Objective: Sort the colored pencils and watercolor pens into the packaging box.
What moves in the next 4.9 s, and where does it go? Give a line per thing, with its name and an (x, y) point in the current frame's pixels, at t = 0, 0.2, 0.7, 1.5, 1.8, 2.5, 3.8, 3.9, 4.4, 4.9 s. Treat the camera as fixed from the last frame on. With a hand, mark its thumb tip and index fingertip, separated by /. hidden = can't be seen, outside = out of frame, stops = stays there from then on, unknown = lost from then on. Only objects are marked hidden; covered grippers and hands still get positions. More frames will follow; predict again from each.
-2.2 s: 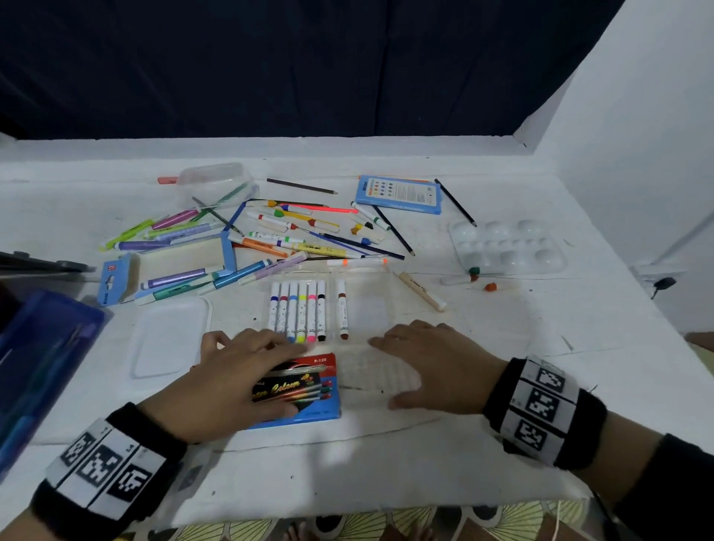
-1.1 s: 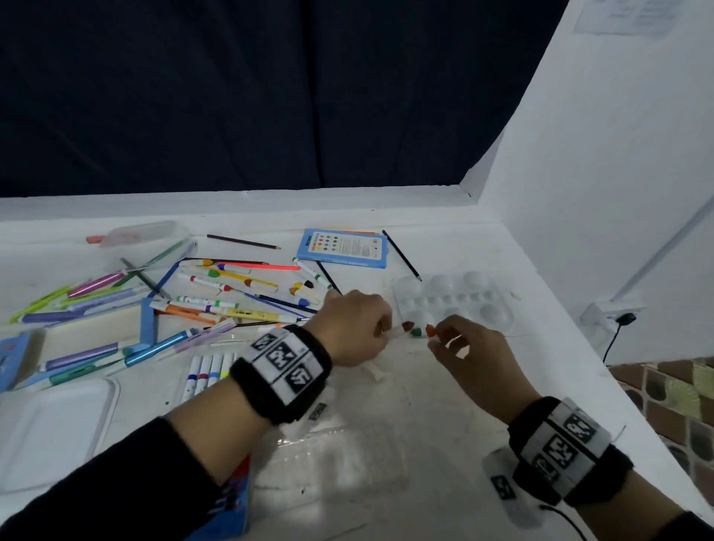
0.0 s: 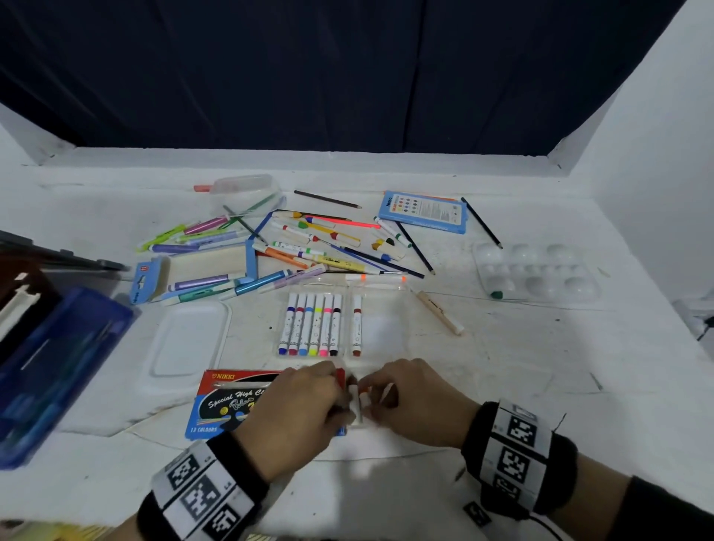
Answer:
dark green crayon in white wrapper: (507, 296) (507, 296) (507, 296) (505, 296) (498, 296) (447, 280) (391, 372) (388, 380) (385, 398) (384, 402)
blue crayon in white wrapper: (378, 255) (378, 255) (378, 255) (378, 255) (378, 255) (372, 250) (355, 345) (355, 356) (372, 398) (373, 403)
left hand: (357, 410)/(348, 407) (359, 413)/(347, 401) (361, 411)/(348, 386) (357, 375)/(349, 372) (350, 367)/(350, 366) (372, 246)/(375, 248) (369, 362)/(363, 351) (370, 374)/(363, 363) (384, 394)/(373, 357) (367, 363)/(360, 360)
right hand: (373, 407)/(361, 404) (372, 410)/(365, 404) (360, 404)/(364, 392) (504, 297)/(497, 295) (508, 302)/(500, 304) (451, 264)/(448, 265) (390, 357)/(394, 361) (385, 366)/(390, 370) (383, 392)/(376, 366) (379, 397)/(359, 375)

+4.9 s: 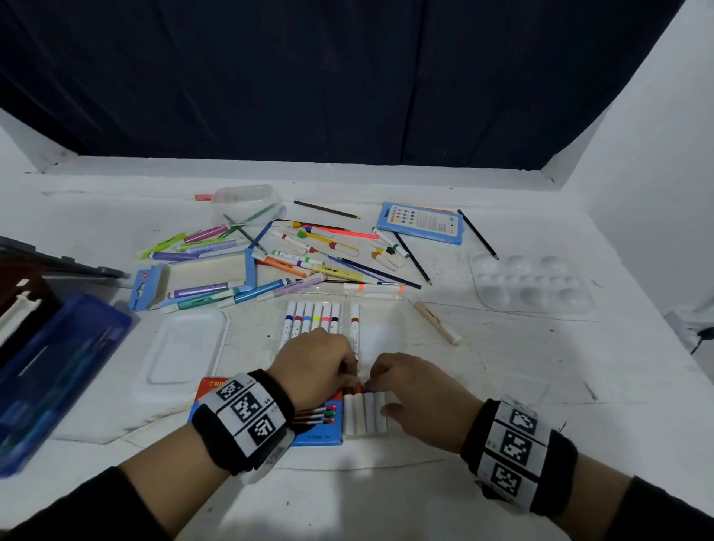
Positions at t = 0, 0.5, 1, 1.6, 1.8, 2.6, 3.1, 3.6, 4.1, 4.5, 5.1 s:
white crayon: hidden hidden hidden hidden (291, 236) (302, 240) (301, 214) (312, 274) (387, 389) (395, 411) (371, 410)
ochre crayon in white wrapper: (384, 250) (384, 250) (384, 250) (384, 250) (384, 250) (385, 233) (385, 223) (408, 277) (407, 395) (405, 406) (382, 409)
left hand: (364, 371)/(357, 368) (365, 371)/(358, 366) (361, 369)/(357, 365) (359, 373)/(360, 365) (340, 324)/(343, 329) (288, 238)/(303, 236) (296, 218)/(302, 214) (308, 275)/(300, 257) (394, 394)/(385, 380) (402, 392)/(392, 379) (342, 444)/(347, 372)
right hand: (376, 405)/(356, 383) (376, 403)/(378, 400) (365, 411)/(362, 381) (367, 364)/(365, 350) (392, 304)/(390, 302) (372, 257)/(374, 249) (382, 227)/(382, 226) (407, 272)/(406, 251) (401, 385)/(402, 376) (402, 385)/(399, 373) (388, 412)/(377, 381)

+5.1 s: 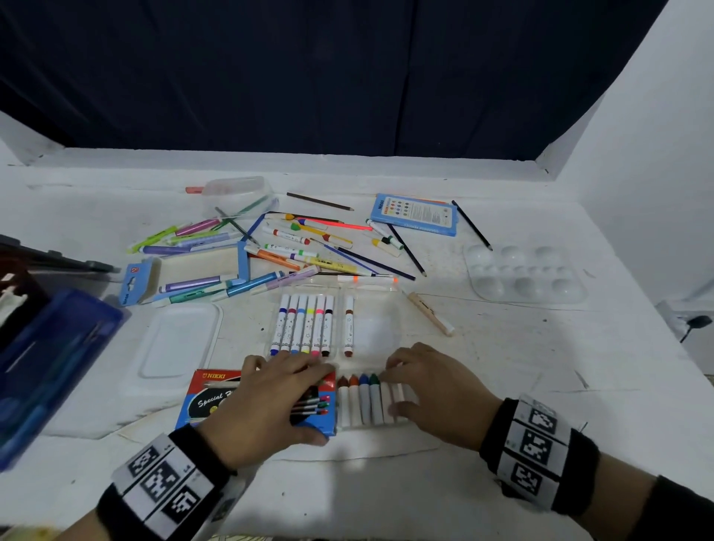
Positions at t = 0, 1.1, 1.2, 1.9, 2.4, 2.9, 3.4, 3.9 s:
clear ribbed crayon tray: (399, 404) (376, 403) (374, 403) (374, 405) (376, 407) (390, 412) stops
left hand: (336, 435)/(341, 363) (335, 434)/(337, 368) (333, 435)/(335, 367) (334, 434)/(335, 373) (334, 434)/(336, 372) (323, 383)/(322, 359) (332, 237)/(325, 242) (330, 234)/(332, 231)
right hand: (382, 403)/(371, 372) (338, 417)/(351, 378) (335, 407)/(350, 380) (333, 416)/(341, 378) (343, 432)/(343, 374) (345, 371)/(352, 339) (392, 249)/(394, 245) (387, 249)/(392, 241)

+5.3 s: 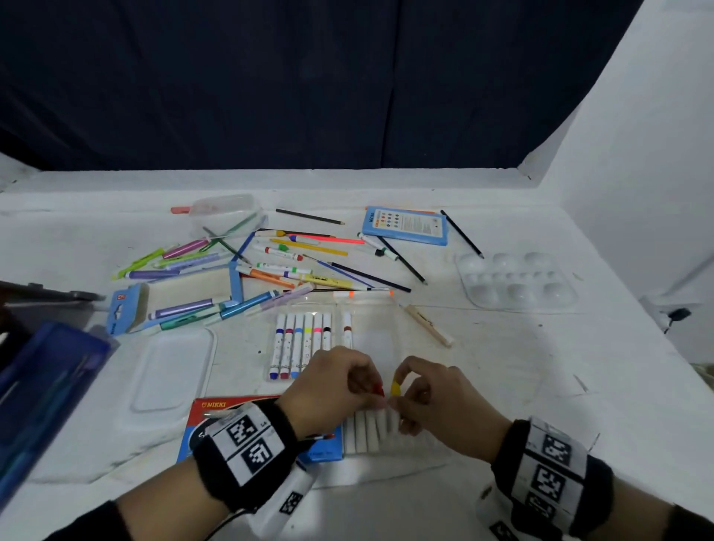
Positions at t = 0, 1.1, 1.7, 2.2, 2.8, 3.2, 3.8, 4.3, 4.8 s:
red crayon in white wrapper: (380, 404) (382, 428) stops
yellow crayon in white wrapper: (395, 404) (395, 431) stops
amber crayon in white wrapper: (271, 233) (271, 233) (271, 233) (271, 233) (272, 230) (272, 229) (277, 208) (320, 261) (405, 402)
dark blue crayon in white wrapper: (303, 240) (303, 240) (303, 240) (303, 240) (303, 240) (298, 238) (341, 244) (399, 265) (421, 403)
left hand: (389, 404)/(382, 391) (369, 390)/(362, 390) (366, 389)/(362, 390) (336, 358)/(339, 361) (252, 219)/(258, 217) (263, 229)/(271, 235) (279, 215)/(286, 208) (327, 272)/(323, 256) (418, 408)/(408, 385)
right hand: (393, 400)/(399, 394) (378, 425)/(360, 398) (377, 428)/(359, 402) (365, 393)/(356, 373) (300, 237)/(297, 239) (309, 241)/(295, 233) (349, 240)/(339, 242) (399, 275)/(389, 244) (421, 399)/(414, 388)

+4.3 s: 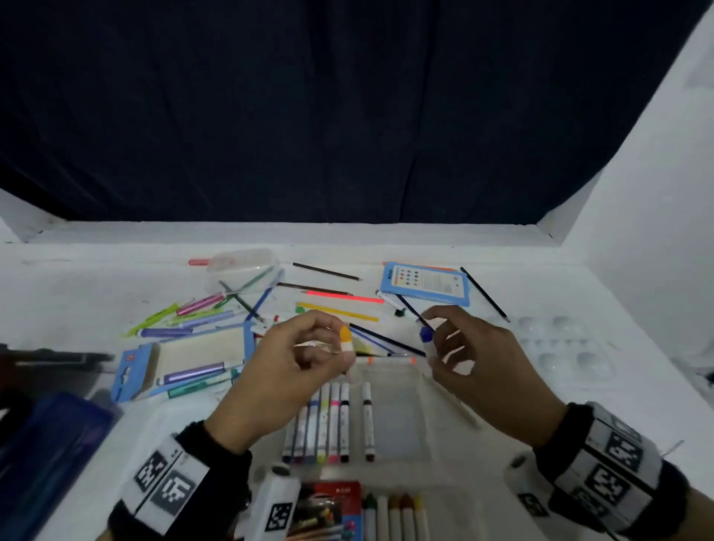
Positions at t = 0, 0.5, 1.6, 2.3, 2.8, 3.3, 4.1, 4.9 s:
amber crayon in white wrapper: (347, 344) (440, 512) (436, 539) (435, 533) stops
dark blue crayon in white wrapper: (430, 346) (455, 508) (450, 540) (448, 533) stops
light green crayon in white wrapper: (291, 311) (291, 311) (291, 311) (291, 311) (291, 311) (297, 311) (304, 312) (420, 432)
left hand: (353, 356)/(349, 337) (455, 522)/(443, 491) (413, 482)/(419, 488) (392, 497)/(400, 480) (273, 422)/(276, 414) (244, 371)/(243, 364) (221, 386)/(236, 373) (292, 445)/(300, 429)
right hand: (430, 358)/(420, 325) (457, 506)/(449, 493) outside/(420, 515) outside/(431, 506) (353, 359)/(359, 360) (305, 312)/(299, 310) (301, 314)/(295, 311) (407, 431)/(411, 436)

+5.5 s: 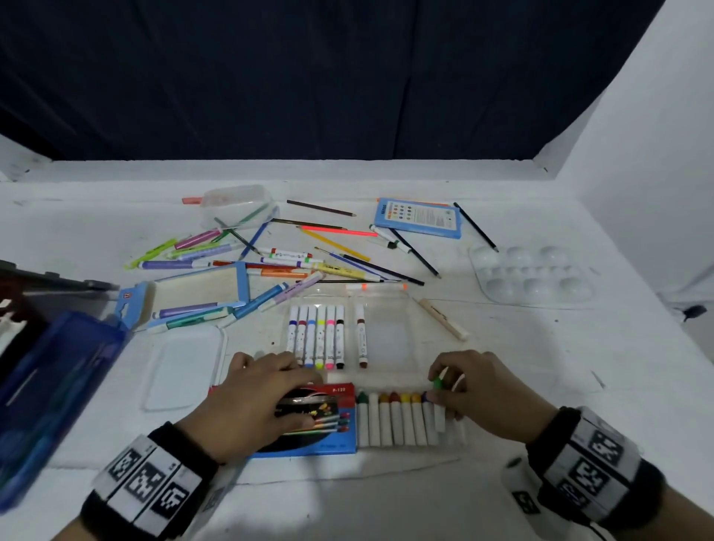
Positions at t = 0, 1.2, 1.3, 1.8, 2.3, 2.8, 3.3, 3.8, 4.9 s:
black crayon in white wrapper: (399, 248) (399, 248) (399, 248) (392, 243) (405, 261) (453, 339) (453, 417) (432, 423) hidden
left hand: (319, 416)/(328, 375) (327, 397)/(336, 384) (328, 396)/(335, 384) (323, 399)/(327, 382) (324, 397)/(326, 382) (333, 411)/(341, 379) (334, 454)/(338, 379) (345, 451)/(349, 380) (292, 452)/(309, 392)
right hand: (427, 394)/(434, 387) (425, 297)/(427, 297) (417, 276)/(415, 270) (399, 253)/(392, 255) (398, 267)/(400, 263) (437, 345)/(440, 350) (451, 416)/(441, 384) (436, 419)/(426, 388) (319, 437)/(338, 396)

